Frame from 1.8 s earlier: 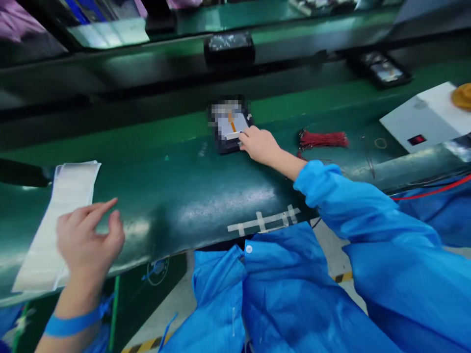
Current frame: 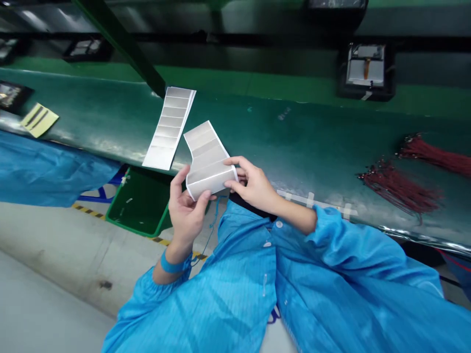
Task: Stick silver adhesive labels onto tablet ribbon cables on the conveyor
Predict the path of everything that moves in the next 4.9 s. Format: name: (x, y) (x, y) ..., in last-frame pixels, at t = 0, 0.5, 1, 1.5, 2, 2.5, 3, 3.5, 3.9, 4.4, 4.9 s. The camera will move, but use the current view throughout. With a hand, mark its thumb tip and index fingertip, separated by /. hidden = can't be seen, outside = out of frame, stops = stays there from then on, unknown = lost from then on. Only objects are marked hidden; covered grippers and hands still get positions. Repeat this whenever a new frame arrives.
sheet of silver labels: (209, 162) (227, 172) (225, 172) (222, 169) (222, 178) (223, 179) (227, 177) (230, 181) (229, 183) (212, 171) (180, 136)
small silver adhesive label: hidden hidden hidden hidden hidden hidden hidden (257, 167) (245, 149) (252, 136) (246, 148)
left hand: (213, 191)/(188, 169) (220, 185)/(217, 186) (219, 179)/(218, 183) (212, 181)/(211, 177) (212, 178)/(213, 184) (211, 176)/(211, 186) (231, 186)/(220, 176) (232, 187)/(232, 181) (232, 187)/(228, 175) (208, 176)/(213, 164) (184, 163)/(175, 158)
right hand: (225, 185)/(221, 170) (239, 179)/(237, 173) (244, 182)/(234, 178) (242, 174)/(235, 169) (249, 175)/(243, 176) (248, 175)/(241, 170) (252, 170)/(252, 177) (267, 160)/(268, 168) (257, 185)/(259, 155) (252, 180)/(258, 147) (255, 176)/(257, 157)

